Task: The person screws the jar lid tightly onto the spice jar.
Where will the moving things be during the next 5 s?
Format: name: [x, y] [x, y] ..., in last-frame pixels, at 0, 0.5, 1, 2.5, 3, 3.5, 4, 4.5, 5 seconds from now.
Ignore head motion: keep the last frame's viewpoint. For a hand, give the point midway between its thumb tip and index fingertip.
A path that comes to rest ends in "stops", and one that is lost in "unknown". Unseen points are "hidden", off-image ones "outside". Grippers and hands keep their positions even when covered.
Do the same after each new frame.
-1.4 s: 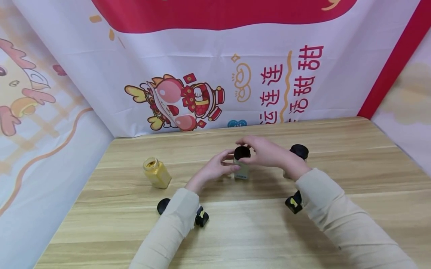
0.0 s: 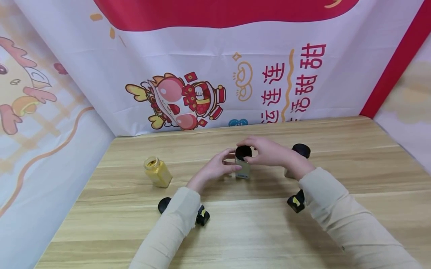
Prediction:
left hand: [237, 157] [238, 157] [238, 156] [238, 156] [228, 158] [204, 156] [147, 142] [136, 162] [152, 168]
right hand: [237, 152] [238, 152] [238, 150] [238, 152] [237, 152] [222, 149] [186, 179] [170, 199] [163, 206]

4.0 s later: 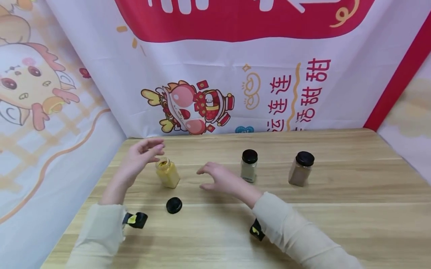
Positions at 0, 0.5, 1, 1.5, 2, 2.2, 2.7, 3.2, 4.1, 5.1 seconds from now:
yellow spice jar: [168, 173] [168, 173] [169, 172] [169, 173] [169, 174] [171, 174] [184, 172] [204, 173] [216, 173] [215, 175]
black jar lid: [174, 205] [174, 205] [174, 205] [175, 207] [185, 198] [192, 192] [211, 169] [220, 158] [218, 157] [215, 161]
left hand: [161, 143] [149, 161] [163, 168] [163, 170] [164, 172] [165, 172] [179, 169] [201, 168] [214, 168] [211, 168]
right hand: [196, 179] [179, 198] [172, 205] [171, 208] [180, 198] [187, 192] [205, 170] [216, 159] [213, 157] [211, 161]

